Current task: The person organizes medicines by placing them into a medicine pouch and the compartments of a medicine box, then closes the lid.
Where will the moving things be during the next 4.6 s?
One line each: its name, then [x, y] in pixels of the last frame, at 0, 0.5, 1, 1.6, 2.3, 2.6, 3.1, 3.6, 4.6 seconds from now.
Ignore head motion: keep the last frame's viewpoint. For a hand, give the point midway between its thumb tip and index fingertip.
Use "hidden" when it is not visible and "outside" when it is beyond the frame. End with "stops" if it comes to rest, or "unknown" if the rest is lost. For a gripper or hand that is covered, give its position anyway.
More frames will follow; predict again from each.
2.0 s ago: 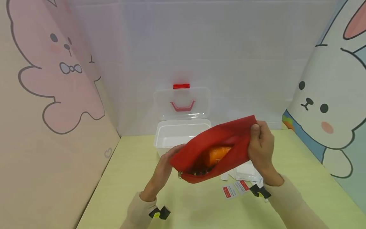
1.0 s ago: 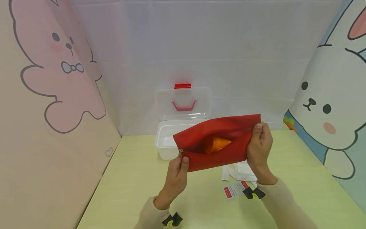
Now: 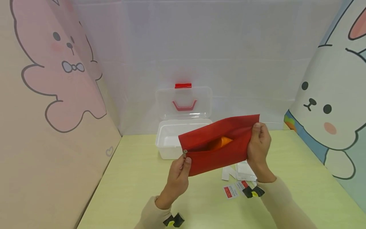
red zippered medicine pouch: [219, 144] [214, 144] [212, 142] [216, 141] [215, 141] [215, 140] [216, 140] [216, 140] [221, 144]
left hand: [192, 161] [189, 159] [192, 154] [196, 155] [200, 156] stops
right hand: [252, 125] [248, 123] [207, 153] [195, 155] stops

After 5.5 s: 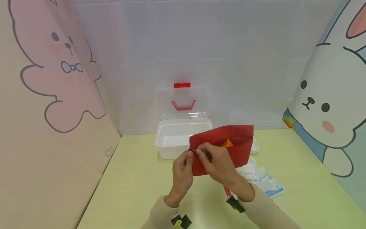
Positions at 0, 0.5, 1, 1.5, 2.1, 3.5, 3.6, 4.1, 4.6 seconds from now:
red zippered medicine pouch: [221, 145] [218, 144] [210, 146] [202, 146] [199, 149] [191, 136] [189, 134] [186, 118] [185, 119]
left hand: [196, 152] [192, 151] [185, 151] [175, 148] [168, 149] [157, 135] [156, 132] [153, 114] [155, 110]
right hand: [196, 153] [203, 150] [212, 146] [230, 139] [241, 139] [224, 126] [223, 123] [217, 109] [211, 107]

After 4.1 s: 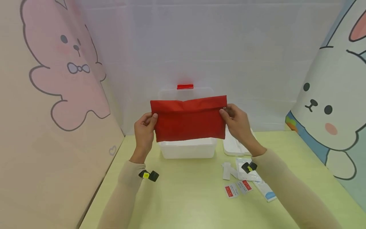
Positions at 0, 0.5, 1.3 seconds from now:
red zippered medicine pouch: [189, 119] [188, 119] [187, 132]
left hand: [157, 114] [159, 111] [162, 124]
right hand: [220, 110] [214, 109] [209, 123]

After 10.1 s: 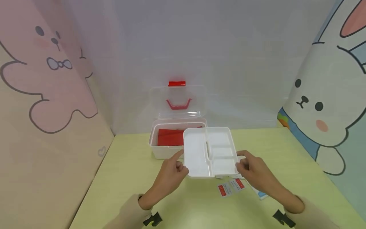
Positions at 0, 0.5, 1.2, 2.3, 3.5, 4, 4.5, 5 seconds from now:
white compartment tray: [210, 152] [197, 167] [194, 180] stops
left hand: [185, 160] [171, 176] [170, 187] [170, 188] [170, 172] [176, 165] [181, 161] [170, 161]
right hand: [236, 159] [221, 175] [214, 186] [213, 194] [203, 209] [192, 215] [187, 217] [189, 203]

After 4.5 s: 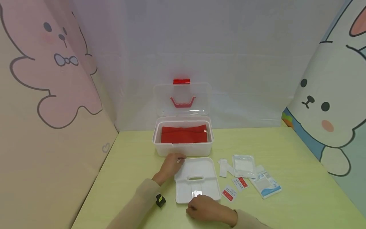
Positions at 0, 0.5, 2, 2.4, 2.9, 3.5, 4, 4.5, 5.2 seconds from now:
small red and white sachet: [229, 194] [229, 194] [229, 194] [226, 190] [228, 192] [222, 172] [203, 169] [189, 177] [182, 192]
left hand: [184, 159] [174, 158] [175, 177] stops
right hand: [190, 214] [192, 201] [226, 189] [228, 192] [228, 187] [223, 165] [205, 164] [191, 172] [183, 187]

